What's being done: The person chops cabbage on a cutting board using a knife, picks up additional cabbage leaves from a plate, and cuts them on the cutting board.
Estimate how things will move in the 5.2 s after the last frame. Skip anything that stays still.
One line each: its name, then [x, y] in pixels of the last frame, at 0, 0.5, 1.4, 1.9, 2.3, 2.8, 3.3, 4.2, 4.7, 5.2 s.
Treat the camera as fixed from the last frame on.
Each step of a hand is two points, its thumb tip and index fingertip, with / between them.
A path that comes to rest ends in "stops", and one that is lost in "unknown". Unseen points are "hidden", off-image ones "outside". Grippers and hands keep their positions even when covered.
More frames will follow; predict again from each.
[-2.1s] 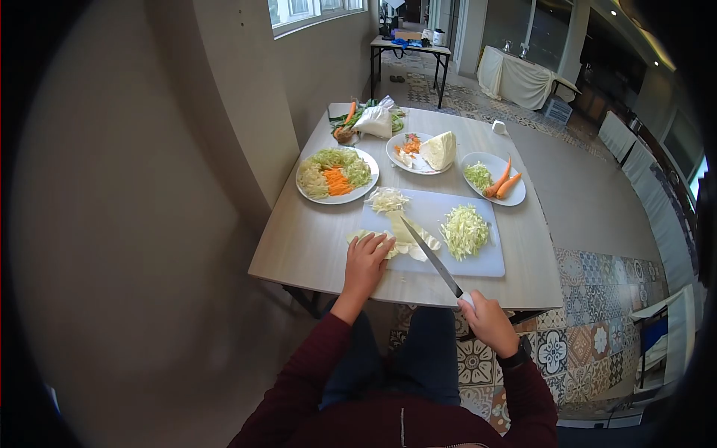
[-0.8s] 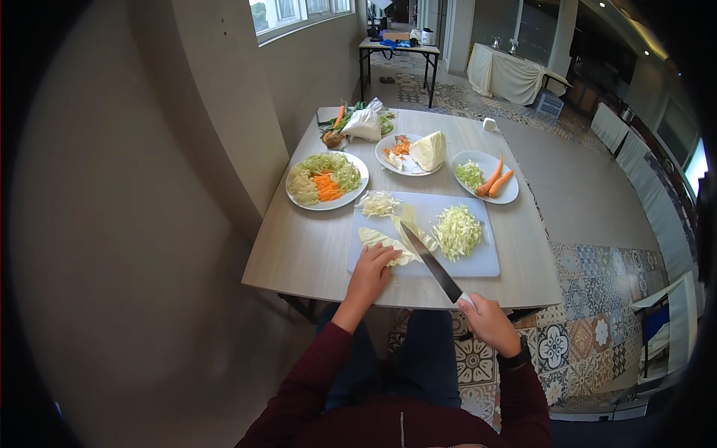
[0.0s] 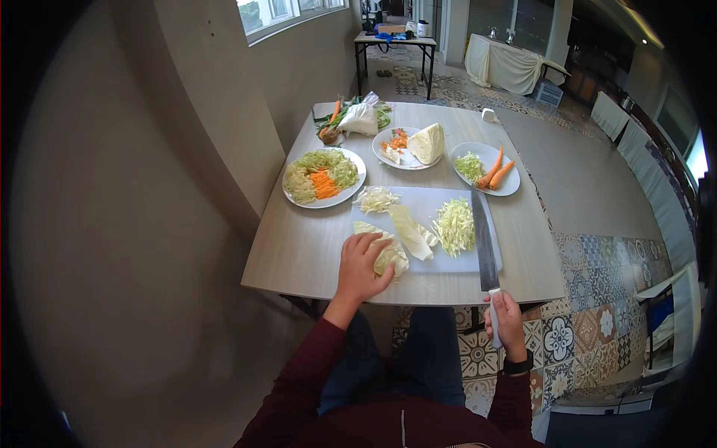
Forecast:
kitchen knife with white handle: [487, 269] [514, 237] [519, 236] [520, 237] [522, 237] [522, 237] [522, 238] [519, 239] [484, 252] [447, 270]
curled cabbage leaf piece with white rib: [412, 233] [418, 237] [417, 185] [437, 190] [432, 191] stops
left hand: [388, 261]/[389, 240] [408, 226]/[417, 209] [403, 184]/[397, 179] [426, 190]/[423, 187] [426, 189]/[423, 180] [385, 256]/[382, 240] [398, 272]/[393, 258] [411, 267]/[403, 250] [406, 268]/[410, 247] [403, 266]/[401, 247]
right hand: [496, 292]/[485, 302] [521, 252]/[507, 262] [523, 253]/[510, 262] unknown

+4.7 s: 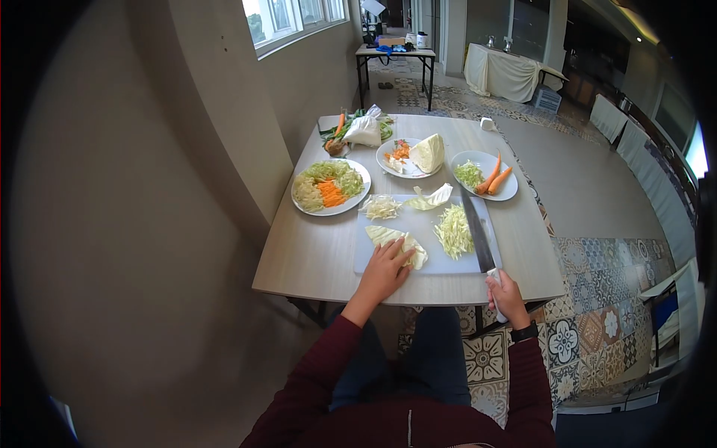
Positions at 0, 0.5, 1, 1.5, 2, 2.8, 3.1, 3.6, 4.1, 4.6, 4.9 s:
kitchen knife with white handle: [484, 253] [449, 270] [441, 272] [444, 273] [408, 243] [455, 282] [460, 289] [490, 313] [489, 315] [499, 317] [493, 317]
narrow cabbage leaf strip: hidden hidden hidden hidden hidden [407, 240] [407, 240] [407, 240] [423, 223] [438, 186] [431, 194]
left hand: [410, 270]/[413, 249] [407, 268]/[405, 250] [406, 268]/[405, 250] [406, 267]/[404, 251] [406, 267]/[404, 251] [404, 267]/[403, 252] [403, 269]/[401, 258] [391, 244]/[393, 237] [413, 222]/[409, 216] [433, 181]/[430, 178] [428, 178]/[425, 175]
right hand: [488, 278]/[488, 284] [470, 291]/[479, 291] [463, 295]/[475, 294] [467, 295]/[478, 293] [429, 262]/[440, 258] [487, 312]/[497, 307] [490, 320]/[501, 317] [499, 340]/[507, 343] [499, 345]/[507, 348] stops

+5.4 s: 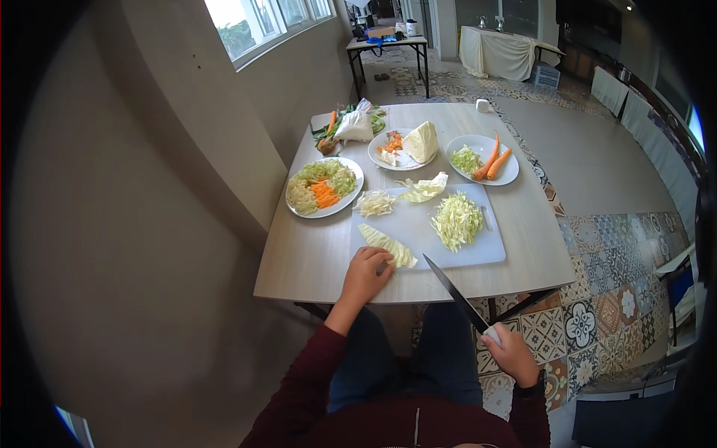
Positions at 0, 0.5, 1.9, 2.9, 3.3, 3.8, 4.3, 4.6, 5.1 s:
kitchen knife with white handle: [466, 307] [464, 309] [463, 280] [446, 269] [442, 265] [458, 273] [437, 262] [437, 260] [396, 245]
left hand: [391, 266]/[391, 258] [398, 265]/[396, 254] [426, 263]/[425, 261] [410, 268]/[409, 257] stops
right hand: [484, 338]/[494, 339] [481, 339]/[491, 340] [480, 311]/[488, 314] [472, 291]/[482, 289] [472, 284]/[482, 279] [488, 290]/[498, 286] [466, 278]/[476, 272] [466, 276]/[477, 270] [425, 259]/[436, 251]

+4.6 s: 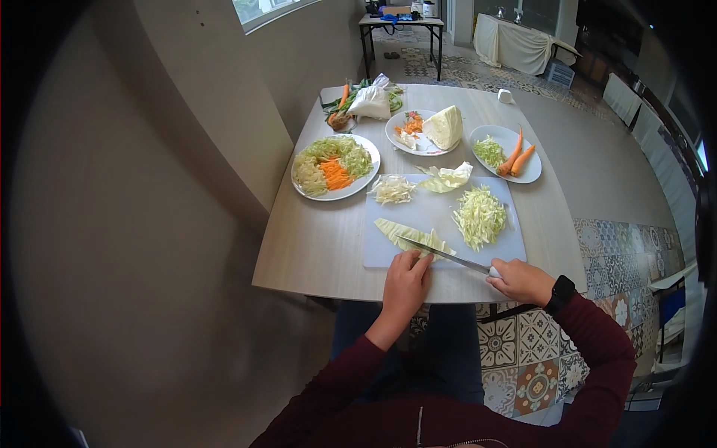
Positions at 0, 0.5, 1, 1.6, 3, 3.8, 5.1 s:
kitchen knife with white handle: [459, 260] [416, 240] [484, 275] [499, 287] [537, 271] [554, 239] [554, 240]
broad pale green cabbage leaf: [414, 240] [407, 241] [412, 250] [423, 261] [436, 258] stops
long thin cabbage leaf strip: hidden hidden [416, 242] [416, 242] [408, 232] [430, 170] [440, 175]
left hand: [425, 269]/[429, 255] [425, 268]/[428, 256] [424, 266]/[429, 257] [416, 256]/[416, 251] [423, 245]/[423, 238] [424, 153]/[429, 152] [409, 239]/[408, 230]
right hand: [489, 280]/[499, 274] [448, 258]/[458, 250] [522, 304]/[533, 299] [516, 322]/[519, 324] [537, 291]/[527, 295] [551, 254]/[541, 254] [552, 255]/[543, 256]

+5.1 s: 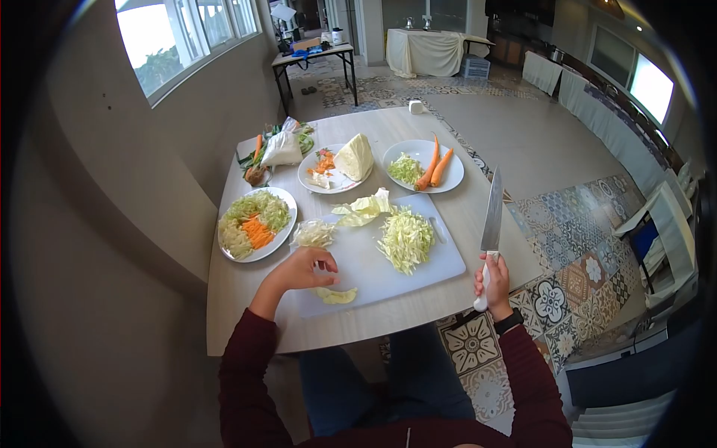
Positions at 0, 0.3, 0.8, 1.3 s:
broad pale green cabbage leaf: [335, 297] [318, 289] [306, 284] [307, 272]
left hand: [336, 282]/[333, 273] [335, 300]/[335, 281] [332, 301]/[329, 290] [335, 281]/[331, 275]
right hand: [491, 254]/[483, 257] [487, 255]/[481, 258] [477, 260]/[477, 259] [477, 260]/[477, 259]

